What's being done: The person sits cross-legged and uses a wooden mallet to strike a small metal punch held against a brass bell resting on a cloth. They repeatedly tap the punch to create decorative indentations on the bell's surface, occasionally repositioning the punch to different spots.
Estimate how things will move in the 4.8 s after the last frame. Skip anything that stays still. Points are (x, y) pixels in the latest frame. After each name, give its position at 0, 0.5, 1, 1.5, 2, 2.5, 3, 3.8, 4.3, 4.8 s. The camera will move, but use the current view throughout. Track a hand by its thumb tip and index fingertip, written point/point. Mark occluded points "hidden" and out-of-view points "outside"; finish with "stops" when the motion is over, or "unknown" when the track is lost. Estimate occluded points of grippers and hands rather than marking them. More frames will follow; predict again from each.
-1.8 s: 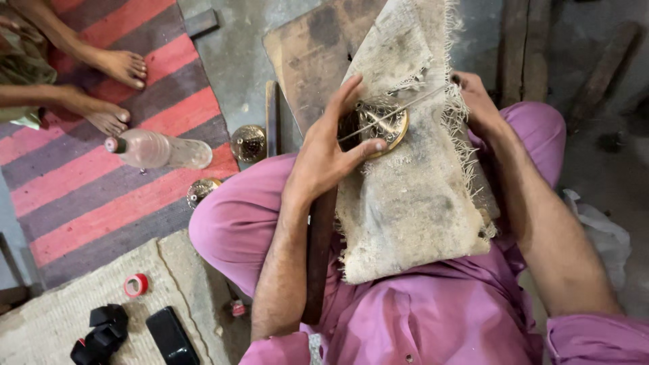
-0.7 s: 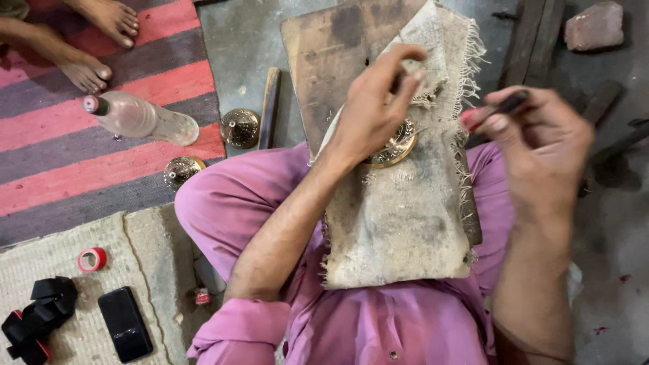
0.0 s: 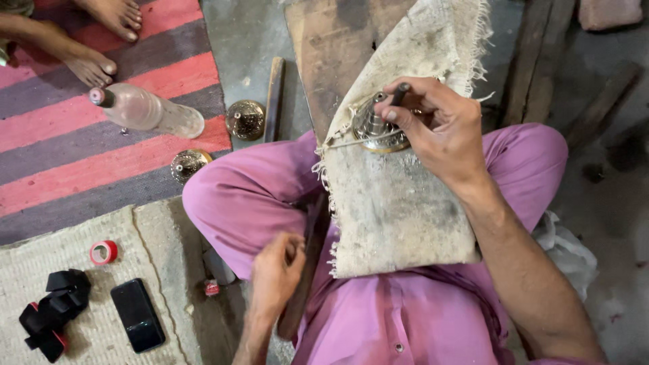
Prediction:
dark wooden mallet stick: (305, 266) (293, 253) (286, 141) (286, 97) (303, 92) (276, 88) (285, 81) (268, 70) (287, 76) (277, 80)
left hand: (305, 249)/(300, 239) (312, 242)/(291, 204) (295, 167)/(278, 128) (285, 103)/(320, 48) (285, 103)/(312, 43) (280, 88)/(317, 28) (280, 86)/(316, 25) (265, 72)/(315, 22) (285, 101)/(295, 32) (276, 82)/(319, 31)

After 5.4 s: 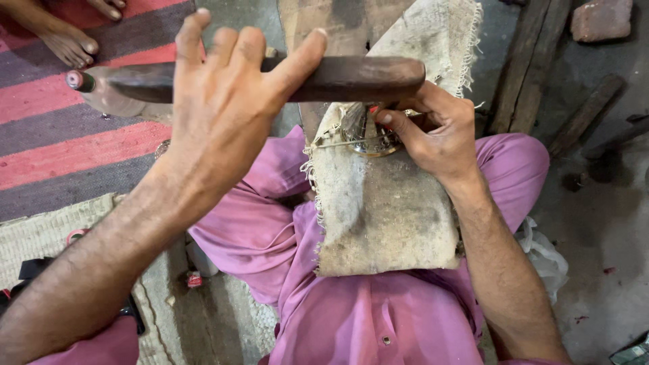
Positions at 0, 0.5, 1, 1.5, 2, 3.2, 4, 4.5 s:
dark wooden mallet stick: (266, 80) (293, 67) (297, 50) (310, 44) (254, 66) (289, 66) (288, 56) (313, 42)
small metal punch: (388, 112) (390, 106) (397, 96) (396, 100) (397, 93) (387, 101) stops
left hand: (268, 86)/(316, 33) (265, 66)/(320, 21) (278, 81)/(309, 1) (293, 87)/outside (251, 78)/(296, 18) (274, 78)/(322, 14) (273, 71)/(322, 12) (279, 73)/outside

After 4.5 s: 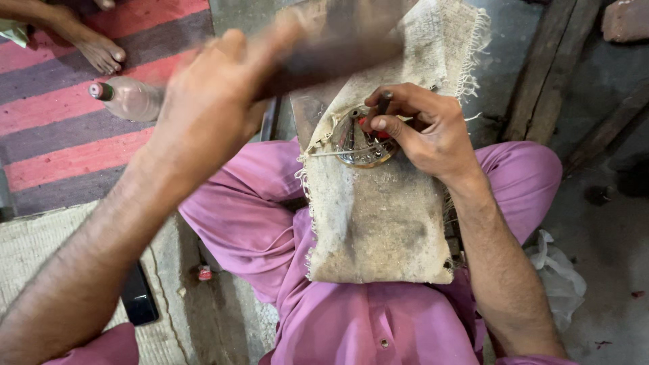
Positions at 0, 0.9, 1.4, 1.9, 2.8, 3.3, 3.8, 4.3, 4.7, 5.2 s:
dark wooden mallet stick: (279, 69) (259, 67) (260, 183) (270, 247) (270, 247) (276, 227) (253, 186) (244, 130) (245, 130) (213, 139)
small metal punch: (380, 112) (380, 108) (446, 88) (456, 109) (385, 113) (374, 124) stops
left hand: (264, 91)/(291, 19) (260, 72)/(314, 19) (278, 206)/(272, 154) (378, 158)/(334, 99) (368, 184)/(353, 167) (303, 219)/(285, 189) (284, 198)/(262, 156) (244, 123)/(265, 77) (231, 123)/(256, 83) (233, 118)/(260, 71)
right hand: (376, 121)/(370, 106) (378, 118)/(375, 99) (439, 89)/(437, 82) (450, 114)/(447, 96) (380, 116)/(382, 100) (364, 127)/(371, 107) (360, 128)/(367, 108) (364, 125)/(369, 107) (366, 122)/(366, 106) (370, 123)/(371, 102)

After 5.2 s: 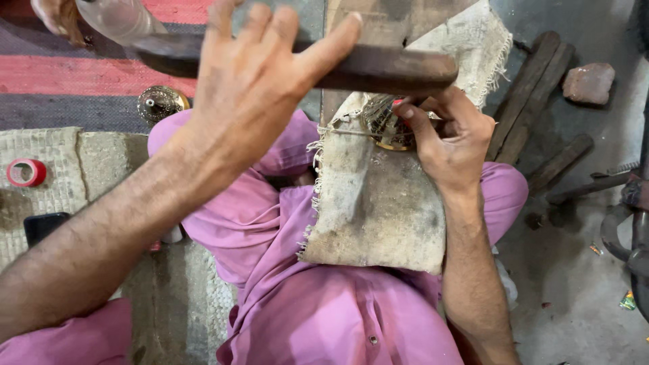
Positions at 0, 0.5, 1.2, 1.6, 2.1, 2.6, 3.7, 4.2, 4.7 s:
dark wooden mallet stick: (294, 63) (334, 46) (372, 39) (333, 60) (345, 48) (371, 49) (360, 40) (345, 39) (350, 43)
small metal punch: (411, 106) (415, 105) (419, 105) (424, 102) (424, 108) (423, 109) (426, 107) (426, 105) (430, 101)
left hand: (293, 54)/(354, 8) (290, 44)/(353, 10) (309, 38)/(370, 17) (300, 89)/(343, 14) (319, 66)/(349, 18) (309, 49)/(359, 29) (312, 36)/(356, 20) (331, 40)/(370, 16) (313, 63)/(338, 16)
right hand: (410, 104)/(418, 83) (409, 105)/(415, 89) (413, 106)/(418, 93) (419, 105)/(426, 94) (416, 107)/(426, 90) (415, 108)/(424, 95) (418, 110)/(425, 91) (421, 105)/(430, 95) (426, 104)/(430, 91)

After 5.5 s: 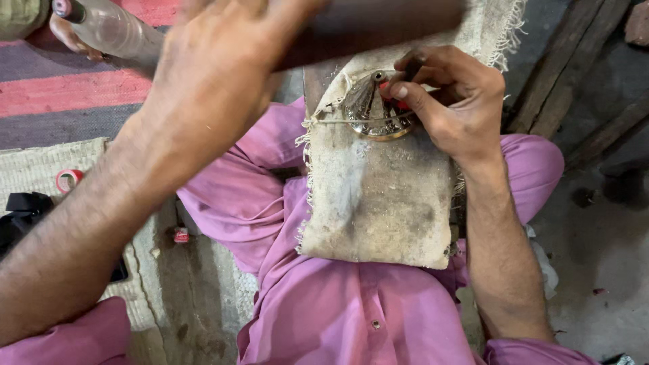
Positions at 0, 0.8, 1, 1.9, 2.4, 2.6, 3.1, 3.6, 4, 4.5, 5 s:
dark wooden mallet stick: (309, 35) (276, 33) (296, 19) (302, 8) (290, 18) (286, 21) (290, 9) (289, 16) (290, 15) outside (288, 2)
small metal punch: (405, 79) (403, 83) (406, 79) (415, 68) (409, 75) (415, 65) (414, 68) (414, 71) (414, 70) (414, 69) (416, 64)
left hand: (258, 46)/outside (270, 46)/outside (272, 42)/outside (279, 39)/outside unknown
right hand: (396, 82)/(403, 60) (399, 89)/(402, 62) (399, 88)/(403, 63) (405, 80)/(408, 58) (403, 79)/(402, 61) (410, 74)/(408, 56) (408, 75)/(410, 57) (405, 77)/(410, 55) (407, 78)/(408, 59) (406, 79)/(406, 59) (412, 74)/(408, 54)

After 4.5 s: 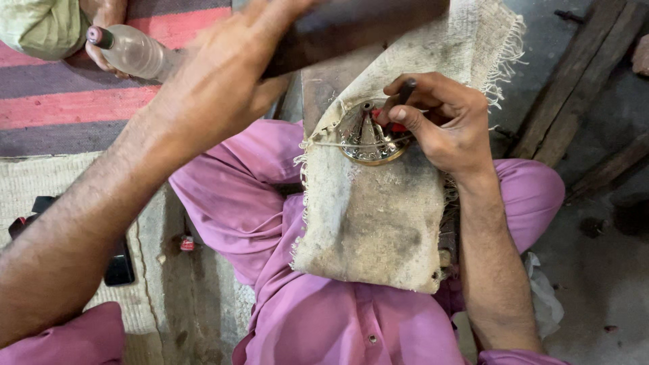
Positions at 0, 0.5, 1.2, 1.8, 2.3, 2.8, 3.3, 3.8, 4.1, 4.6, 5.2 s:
dark wooden mallet stick: (299, 41) (274, 46) (270, 32) (260, 203) (256, 221) (256, 221) (256, 221) (252, 209) (249, 145) (224, 111) (218, 105)
small metal punch: (399, 101) (401, 98) (400, 96) (499, 77) (500, 108) (451, 105) (392, 110) (387, 113) (384, 116) stops
conical brass bell: (372, 133) (372, 133) (372, 133) (372, 133) (387, 126) (374, 137) (360, 137) stops
left hand: (279, 62)/(318, 2) (266, 48)/outside (281, 43)/outside (276, 218)/(276, 180) (408, 160)/(369, 94) (372, 173)/(363, 108) (338, 173)/(330, 153) (281, 220)/(272, 187) (270, 160)/(259, 90) (248, 99)/(283, 53) (245, 93)/(284, 45)
right hand: (392, 111)/(391, 92) (396, 106)/(394, 88) (394, 107)/(393, 89) (511, 67)/(510, 61) (508, 105)/(510, 94) (446, 108)/(458, 86) (385, 112)/(390, 92) (376, 117)/(386, 96) (375, 117)/(384, 94) (375, 117)/(384, 97) (377, 117)/(381, 92)

